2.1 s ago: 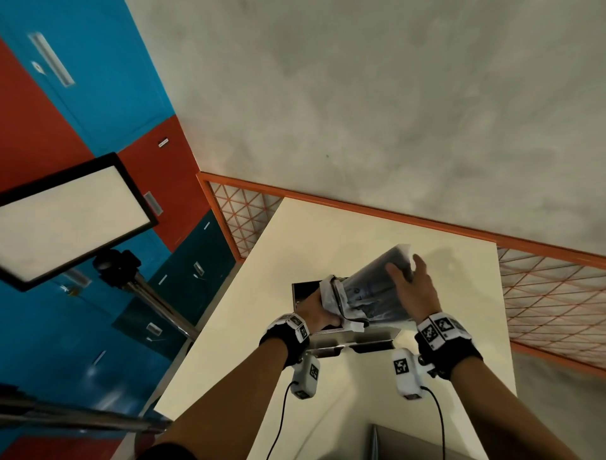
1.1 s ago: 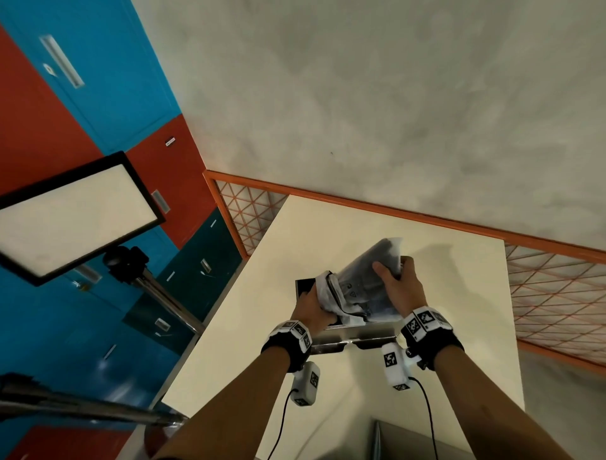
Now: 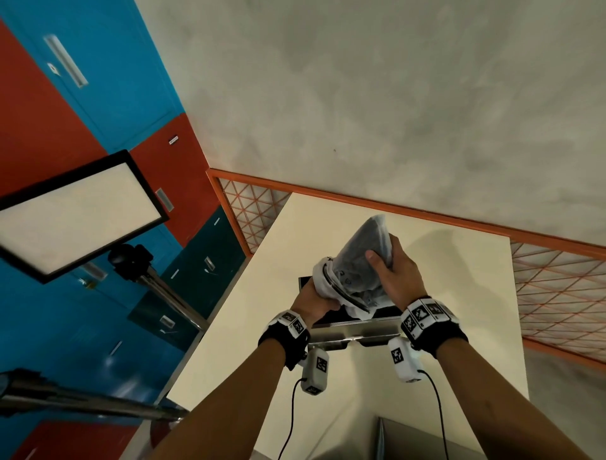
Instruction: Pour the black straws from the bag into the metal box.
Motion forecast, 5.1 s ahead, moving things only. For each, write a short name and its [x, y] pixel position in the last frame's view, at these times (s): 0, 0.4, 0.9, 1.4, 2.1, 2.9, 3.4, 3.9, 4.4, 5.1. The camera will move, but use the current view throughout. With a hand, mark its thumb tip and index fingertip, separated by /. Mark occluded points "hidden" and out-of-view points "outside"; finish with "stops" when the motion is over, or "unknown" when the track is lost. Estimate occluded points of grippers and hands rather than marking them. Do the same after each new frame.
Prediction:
translucent white plastic bag: [357, 268] [355, 265] [359, 270] [357, 272] [359, 274] [369, 278] [357, 277] [371, 275] [369, 277] [360, 277]
left hand: [340, 306]/[338, 288] [339, 303]/[334, 281] [342, 305]/[337, 282] [339, 306]/[335, 295] [337, 306]/[336, 304] [343, 315]/[340, 291] [354, 318]/[346, 300] [351, 307]/[345, 285] [336, 306]/[336, 288] [341, 299]/[341, 290]
right hand: [369, 251]/[377, 238] [372, 243]/[378, 237] [373, 235]/[383, 220] [363, 237]/[372, 235] [371, 234]/[370, 238] [368, 265]/[401, 256] [358, 262]/[372, 258] [379, 255]/[390, 262] [388, 253]/[392, 261] [378, 257]/[380, 261]

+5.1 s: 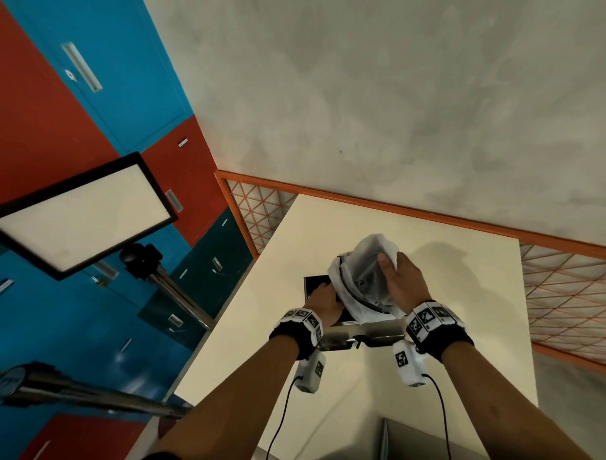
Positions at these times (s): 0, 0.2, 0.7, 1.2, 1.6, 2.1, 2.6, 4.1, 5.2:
translucent white plastic bag: [365, 277] [377, 277] [375, 285] [365, 289] [365, 287] [383, 276] [389, 271] [354, 276] [396, 261]
large bundle of black straws: [361, 286] [364, 291] [365, 291] [357, 294] [357, 293] [358, 297] [359, 299] [347, 303] [363, 296]
left hand: [345, 299]/[345, 290] [341, 306]/[337, 289] [353, 313]/[341, 284] [357, 314]/[340, 278] [356, 313]/[340, 275] [364, 310]/[343, 271] [348, 307]/[345, 277] [366, 317]/[337, 271] [363, 319]/[338, 276]
right hand: [382, 257]/[385, 261] [392, 262]/[400, 267] [379, 300]/[392, 271] [374, 303]/[384, 268] [377, 295]/[386, 279] [401, 274]/[406, 270] [405, 256]/[403, 255] [362, 277]/[361, 260] [419, 241]/[410, 256]

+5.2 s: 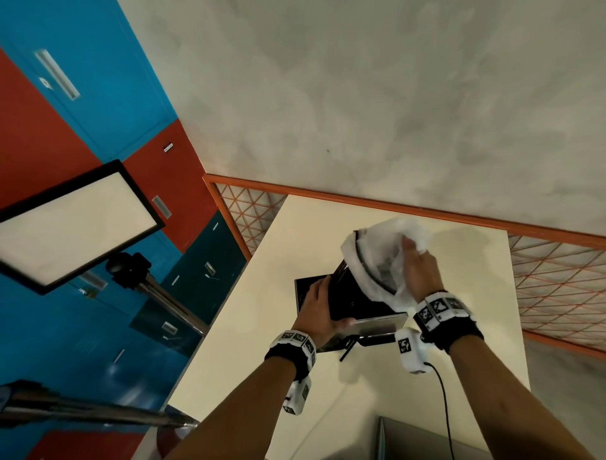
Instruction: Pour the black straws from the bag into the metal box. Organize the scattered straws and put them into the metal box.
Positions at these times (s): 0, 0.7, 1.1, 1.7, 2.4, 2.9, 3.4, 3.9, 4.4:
translucent white plastic bag: [383, 260] [449, 252] [401, 287] [253, 383] [241, 395] [247, 380] [237, 369] stops
large bundle of black straws: [355, 295] [368, 287] [347, 291] [365, 289] [365, 289] [365, 289] [365, 289] [373, 287] [369, 285]
left hand: [355, 318]/[328, 276] [355, 318]/[330, 277] [334, 290]/[326, 272] [213, 362]/[217, 359] [193, 413]/[207, 403] [207, 396]/[215, 385] [296, 329]/[291, 304] [363, 320]/[333, 271] [367, 320]/[335, 273]
right hand: [407, 238]/[398, 253] [488, 225]/[463, 232] [449, 244]/[412, 279] [289, 346]/[295, 359] [285, 388]/[290, 371] [287, 369]/[301, 368] [362, 374]/[361, 377] [390, 306]/[411, 290] [379, 294]/[386, 291]

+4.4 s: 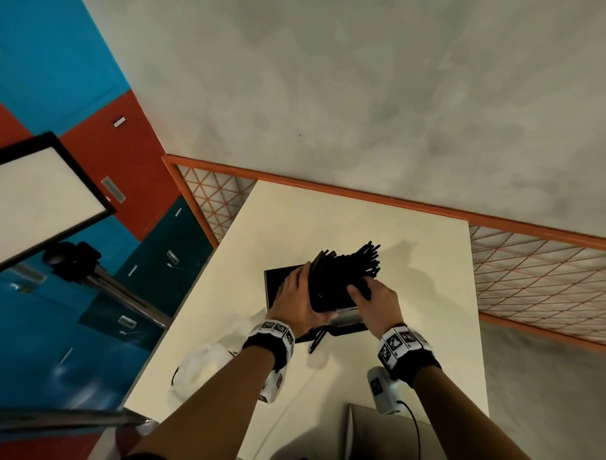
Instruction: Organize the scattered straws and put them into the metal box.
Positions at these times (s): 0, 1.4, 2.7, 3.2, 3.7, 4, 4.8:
left hand: [338, 311]/[307, 264] [338, 296]/[321, 256] [314, 291]/[309, 264] [314, 297]/[310, 264] [324, 302]/[315, 264] [330, 308]/[318, 265] [334, 302]/[315, 265]
right hand: [351, 286]/[358, 282] [355, 261]/[357, 260] [351, 315]/[337, 290] [360, 296]/[342, 279] [361, 275]/[358, 284] [356, 277]/[349, 288] [332, 299]/[335, 290]

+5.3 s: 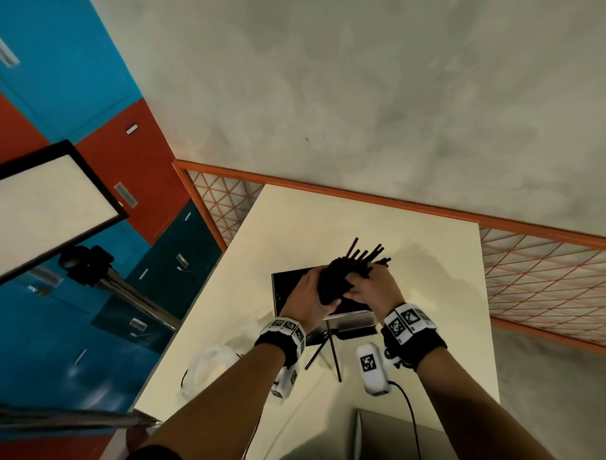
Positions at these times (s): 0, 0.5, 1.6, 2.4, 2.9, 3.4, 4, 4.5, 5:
large bundle of black straws: [345, 276] [352, 279] [353, 285] [355, 284] [353, 285] [343, 285] [352, 283] [344, 284] [344, 283]
small bunch of black straws: [329, 351] [329, 351] [320, 360] [328, 386] [367, 330] [339, 276] hidden hidden hidden
left hand: [337, 301]/[324, 267] [336, 304]/[326, 267] [341, 317]/[321, 272] [341, 316]/[321, 270] [329, 291]/[321, 268] [333, 296]/[321, 269] [343, 313]/[320, 268] stops
right hand: [348, 276]/[346, 273] [357, 300]/[356, 306] [324, 359]/[321, 366] [324, 398]/[327, 401] [357, 341]/[358, 343] [337, 277]/[338, 276] [398, 302]/[386, 289] [368, 272]/[358, 269] [352, 270]/[346, 280]

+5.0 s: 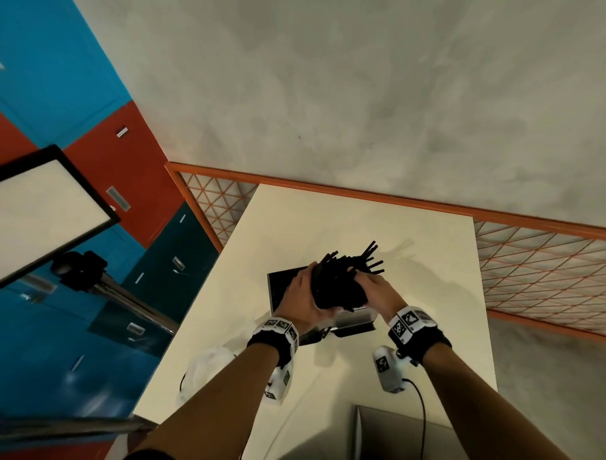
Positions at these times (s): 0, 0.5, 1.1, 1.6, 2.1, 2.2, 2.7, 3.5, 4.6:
left hand: [341, 309]/[312, 263] [340, 307]/[315, 265] [338, 307]/[316, 265] [340, 308]/[321, 267] [338, 310]/[319, 265] [338, 311]/[319, 264] [341, 303]/[325, 257] [335, 305]/[318, 266] [338, 311]/[314, 268]
right hand: [348, 267]/[342, 278] [345, 305]/[344, 291] [331, 303]/[333, 285] [346, 300]/[345, 293] [337, 310]/[331, 299] [333, 310]/[332, 299] [353, 290]/[349, 282] [343, 274]/[339, 280] [372, 257]/[380, 254]

